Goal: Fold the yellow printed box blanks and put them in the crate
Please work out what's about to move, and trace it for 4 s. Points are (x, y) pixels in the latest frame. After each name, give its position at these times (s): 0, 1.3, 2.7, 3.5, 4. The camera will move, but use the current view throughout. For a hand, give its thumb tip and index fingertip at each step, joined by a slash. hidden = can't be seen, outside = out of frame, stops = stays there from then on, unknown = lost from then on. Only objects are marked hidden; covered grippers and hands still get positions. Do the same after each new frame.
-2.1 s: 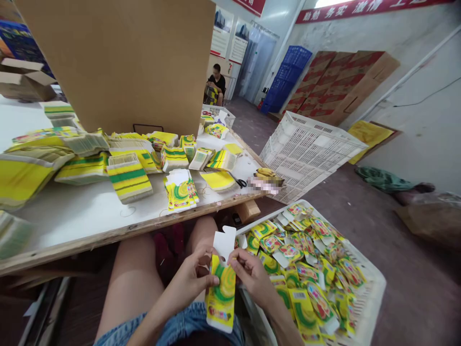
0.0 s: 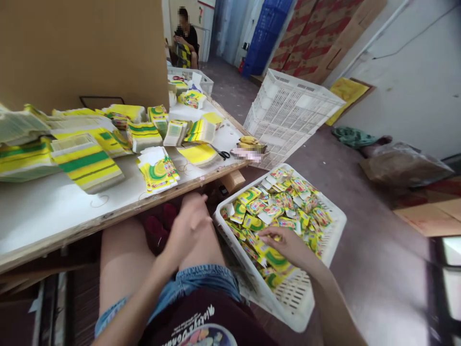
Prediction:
yellow printed box blank: (276, 259) (282, 279) stops
yellow printed box blank: (160, 169) (204, 237) (213, 237) (217, 255) (214, 249)
left hand: (207, 215)/(205, 198) (196, 238)/(211, 225) (209, 239)/(201, 218) (212, 255)/(208, 219) (211, 248)/(212, 223)
right hand: (258, 238)/(255, 237) (210, 237)/(213, 235) (216, 234)/(219, 226) (227, 232)/(224, 226) (218, 239)/(216, 225)

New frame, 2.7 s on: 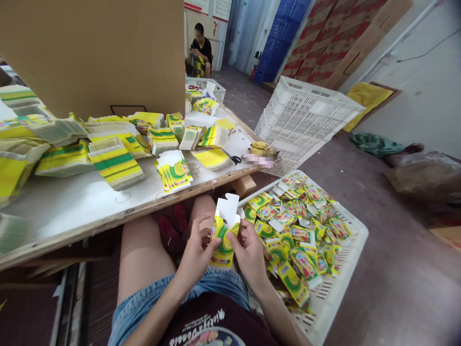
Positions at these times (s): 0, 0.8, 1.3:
yellow printed box blank: (224, 237) (229, 254) (226, 249)
left hand: (222, 237)/(215, 217) (226, 252)/(222, 218) (224, 245)/(225, 222)
right hand: (229, 233)/(232, 226) (240, 232)/(237, 226) (231, 238)/(229, 225)

